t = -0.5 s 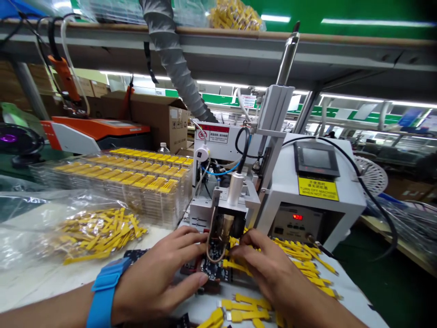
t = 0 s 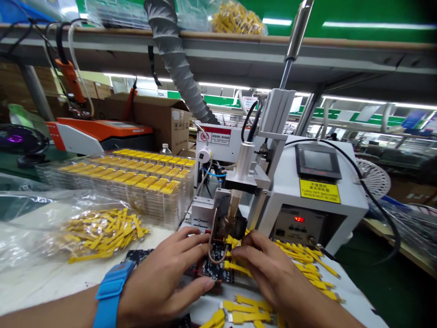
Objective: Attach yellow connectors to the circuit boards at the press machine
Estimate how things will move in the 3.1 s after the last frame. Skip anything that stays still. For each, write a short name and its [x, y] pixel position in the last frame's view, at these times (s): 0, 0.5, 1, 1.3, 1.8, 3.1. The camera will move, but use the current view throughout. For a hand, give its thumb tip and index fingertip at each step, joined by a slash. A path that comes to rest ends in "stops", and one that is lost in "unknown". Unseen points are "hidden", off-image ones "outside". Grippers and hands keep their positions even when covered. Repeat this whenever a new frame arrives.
black circuit board: [217, 263] [219, 263] [217, 282] [217, 279] [220, 260] hidden
yellow flat connector: [236, 267] [237, 264] [237, 282] [237, 279] [236, 264] hidden
yellow flat connector: [234, 242] [233, 252] [230, 267] [231, 265] [231, 251] hidden
left hand: [208, 282]/[218, 251] [210, 278]/[217, 249] [209, 311]/[214, 250] [210, 303]/[215, 246] [209, 275]/[225, 256] [280, 316]/[268, 305]
right hand: [249, 264]/[231, 257] [236, 252]/[233, 254] [241, 269]/[233, 272] [240, 266]/[233, 268] [241, 257]/[229, 256] [243, 256]/[235, 256]

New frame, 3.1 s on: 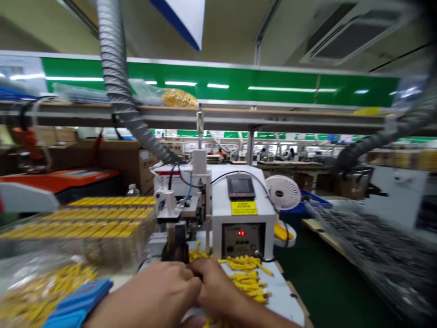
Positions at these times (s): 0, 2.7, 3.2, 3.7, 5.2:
left hand: [186, 310]/[185, 308] [247, 204]/[244, 186] [258, 231]/[254, 216] unknown

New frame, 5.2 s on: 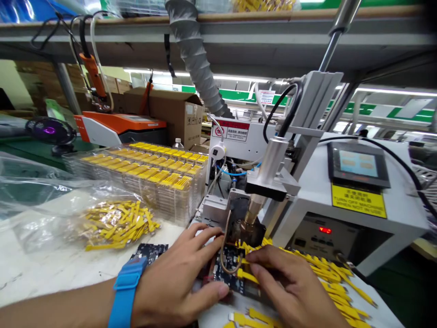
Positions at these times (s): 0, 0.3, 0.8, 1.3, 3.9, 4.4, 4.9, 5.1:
left hand: [221, 293]/[227, 243] [223, 287]/[235, 254] [221, 288]/[233, 252] [220, 288]/[233, 252] [393, 184]/[372, 163] unknown

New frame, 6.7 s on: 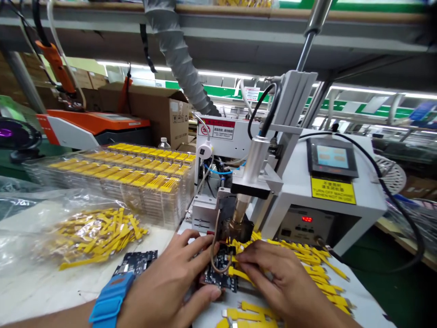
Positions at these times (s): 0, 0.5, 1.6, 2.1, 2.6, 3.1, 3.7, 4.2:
right hand: [244, 264]/[234, 262] [246, 268]/[234, 265] [258, 262]/[248, 265] [251, 265]/[240, 265] [252, 266]/[237, 263] [253, 266]/[237, 262] [253, 266]/[240, 266] [252, 265]/[239, 266]

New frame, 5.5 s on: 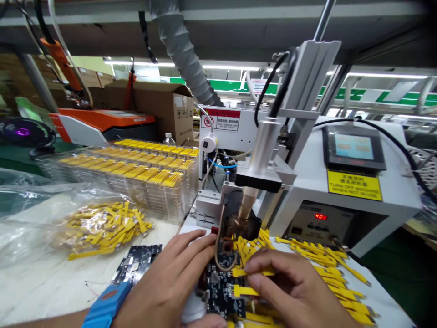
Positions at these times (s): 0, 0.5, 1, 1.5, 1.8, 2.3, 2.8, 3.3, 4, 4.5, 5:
black circuit board: [225, 287] [221, 290] [219, 290] [140, 275] hidden hidden hidden hidden hidden hidden hidden
black circuit board: [138, 263] [138, 263] [138, 263] [144, 261] [147, 260] [207, 268] [226, 270] stops
yellow flat connector: hidden hidden hidden hidden hidden [265, 278] [256, 265] [244, 259] stops
left hand: [224, 322]/[220, 250] outside/[217, 258] [224, 325]/[218, 258] [121, 282]/[145, 256] [127, 268]/[156, 239] [198, 285]/[213, 246] [220, 290]/[235, 255] [216, 287]/[226, 253] stops
right hand: [249, 274]/[242, 279] [251, 278]/[243, 282] [248, 279]/[242, 283] [265, 268]/[253, 262] [293, 254]/[289, 267] [276, 268]/[275, 279] [273, 267]/[261, 271] [261, 268]/[242, 261] [266, 266]/[241, 260] [265, 267]/[243, 263] [262, 266]/[243, 262]

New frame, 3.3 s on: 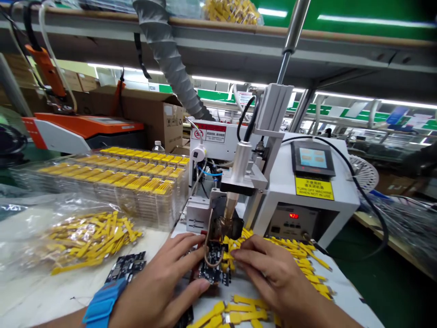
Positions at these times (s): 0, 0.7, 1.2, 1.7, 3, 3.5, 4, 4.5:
black circuit board: [214, 264] [215, 264] [215, 264] [215, 266] [215, 266] [213, 266] [214, 260] [216, 254]
left hand: [206, 284]/[214, 252] [208, 281]/[216, 252] [207, 282]/[216, 252] [205, 283]/[215, 252] [202, 286]/[210, 250] [200, 286]/[209, 253] [205, 275]/[214, 249] [207, 269]/[217, 249]
right hand: [244, 263]/[228, 259] [249, 261]/[228, 258] [248, 263]/[229, 261] [246, 261]/[229, 260] [285, 238]/[282, 245] [290, 241]/[282, 245] [251, 258]/[236, 259] [240, 263]/[224, 263]

